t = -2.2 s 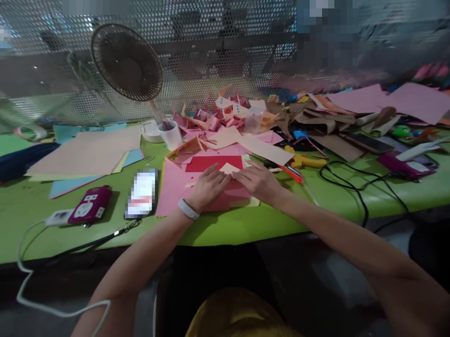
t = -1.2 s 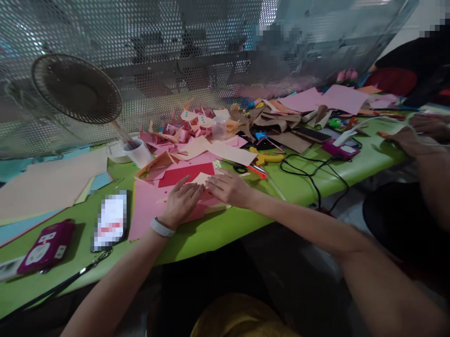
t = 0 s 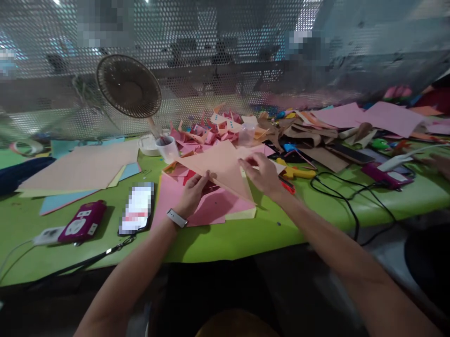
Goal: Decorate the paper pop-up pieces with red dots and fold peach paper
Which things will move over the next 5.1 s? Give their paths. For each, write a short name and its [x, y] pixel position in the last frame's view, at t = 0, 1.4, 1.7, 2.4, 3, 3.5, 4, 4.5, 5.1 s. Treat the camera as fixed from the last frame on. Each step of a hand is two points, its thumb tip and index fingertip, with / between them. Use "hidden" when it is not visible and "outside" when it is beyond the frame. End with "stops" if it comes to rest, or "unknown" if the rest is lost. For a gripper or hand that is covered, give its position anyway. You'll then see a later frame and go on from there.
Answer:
folded peach paper triangle: [219, 166] [215, 165] [214, 165] [211, 166] [201, 166] [205, 161] [225, 158] [231, 162] [239, 158]
right hand: [239, 162]/[241, 168] [227, 190]/[229, 192] [227, 190]/[229, 189] [230, 190]/[233, 191] [235, 175]/[236, 177] [233, 168]/[233, 172] [231, 166]/[230, 171] [229, 170]/[228, 175] [232, 170]/[231, 175]

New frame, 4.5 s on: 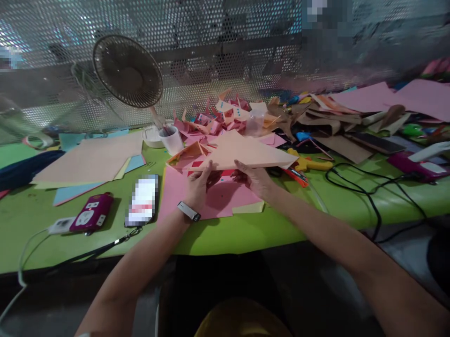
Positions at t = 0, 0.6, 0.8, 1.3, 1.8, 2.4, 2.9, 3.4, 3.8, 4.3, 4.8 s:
folded peach paper triangle: [238, 153] [246, 148] [249, 155] [229, 179] stops
left hand: [213, 162]/[216, 165] [215, 161]/[215, 165] [218, 171]/[218, 173] [214, 187]/[212, 189] [208, 191]/[203, 184] [224, 192]/[219, 194] [213, 196]/[209, 195] [198, 196]/[195, 194] [197, 196]/[190, 195] [229, 194]/[217, 193] [222, 197]/[214, 197]
right hand: [236, 161]/[234, 167] [238, 161]/[237, 166] [248, 164]/[246, 171] [235, 187]/[239, 188] [234, 192]/[239, 188] stops

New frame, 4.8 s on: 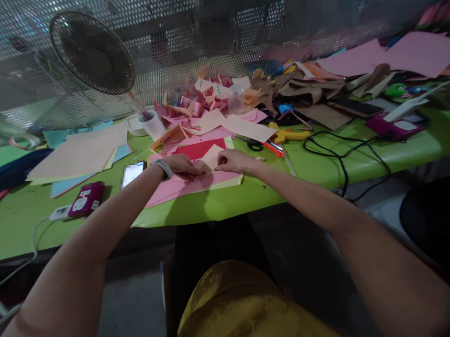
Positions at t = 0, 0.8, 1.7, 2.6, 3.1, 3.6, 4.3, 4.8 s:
folded peach paper triangle: [210, 159] [214, 162] [215, 162] [217, 146] [207, 137] [212, 143] [217, 140] [219, 143]
left hand: [204, 175]/[198, 176] [188, 180]/[178, 183] [195, 160]/[184, 172] [199, 167]/[189, 176] [195, 134]/[196, 139] [206, 146]/[207, 149] [215, 154]/[225, 150] [222, 155]/[227, 158]
right hand: [215, 171]/[220, 167] [238, 167]/[240, 163] [237, 175]/[251, 166] [229, 160]/[237, 159] [224, 147]/[206, 138] [215, 168]/[202, 170] [213, 143]/[219, 142] [214, 143]/[219, 128]

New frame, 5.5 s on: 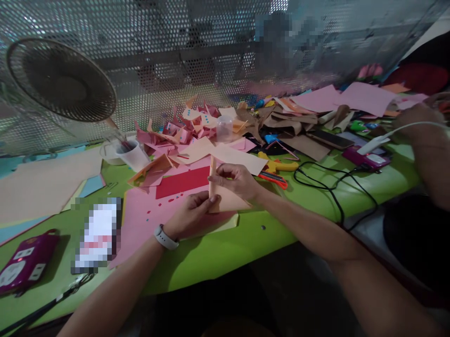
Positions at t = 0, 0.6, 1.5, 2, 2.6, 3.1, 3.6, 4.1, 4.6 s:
folded peach paper triangle: [225, 195] [224, 197] [224, 197] [225, 198] [226, 200] [188, 168] [199, 173] [197, 171] [196, 169]
left hand: [221, 198]/[222, 204] [220, 197]/[219, 206] [220, 197]/[220, 206] [221, 197]/[219, 208] [221, 203]/[216, 217] [187, 176]/[192, 180] [199, 184]/[206, 185] [196, 180]/[201, 181] unknown
right hand: [209, 178]/[215, 183] [208, 181]/[222, 184] [208, 180]/[220, 184] [208, 180]/[219, 185] [208, 182]/[222, 186] [218, 166]/[212, 161] [211, 175]/[209, 174] [228, 153]/[224, 155] [202, 192]/[202, 186]

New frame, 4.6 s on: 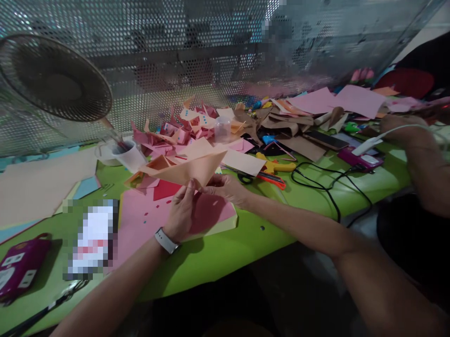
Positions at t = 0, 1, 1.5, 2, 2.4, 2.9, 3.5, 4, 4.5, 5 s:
folded peach paper triangle: [195, 170] [197, 172] [199, 174] [199, 171] [203, 169] [186, 170] [185, 168] [186, 168] [177, 165] [186, 169]
black-handled scissors: [245, 178] [245, 178] [245, 178] [245, 178] [245, 178] [245, 178] [236, 186] [237, 188] [236, 186] [217, 209]
right hand: [201, 193]/[201, 188] [220, 163]/[222, 165] [227, 154]/[223, 163] [213, 177]/[215, 177] [207, 179]/[210, 174] [252, 157]/[252, 158] [242, 195]/[245, 190] [244, 195]/[246, 189] [237, 197]/[240, 193] [215, 214]/[223, 209]

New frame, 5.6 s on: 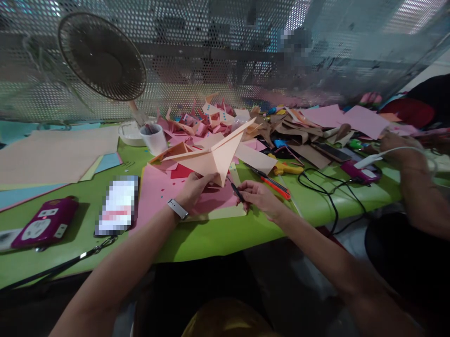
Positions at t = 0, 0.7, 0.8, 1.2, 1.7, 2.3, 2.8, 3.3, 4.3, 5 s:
folded peach paper triangle: [213, 156] [198, 150] [199, 150] [200, 153] [201, 153] [201, 155] [201, 154] [201, 154] [202, 154] [205, 155]
black-handled scissors: [237, 191] [241, 192] [239, 195] [232, 198] [230, 198] [230, 198] [229, 198] [230, 197] [231, 198] [231, 194]
left hand: [218, 172]/[217, 179] [210, 163]/[208, 171] [211, 163]/[209, 172] [212, 164]/[213, 174] [212, 166]/[215, 175] [213, 167]/[215, 175] [213, 167]/[215, 175] [213, 167]/[214, 176] [206, 162]/[208, 173] [212, 165]/[210, 178]
right hand: [235, 193]/[238, 193] [235, 199]/[241, 201] [233, 201]/[240, 202] [225, 204]/[235, 204] [224, 204]/[234, 204] [224, 204]/[234, 204] [224, 204]/[234, 204] [225, 206]/[237, 204] [226, 204]/[237, 203] [226, 202]/[236, 202]

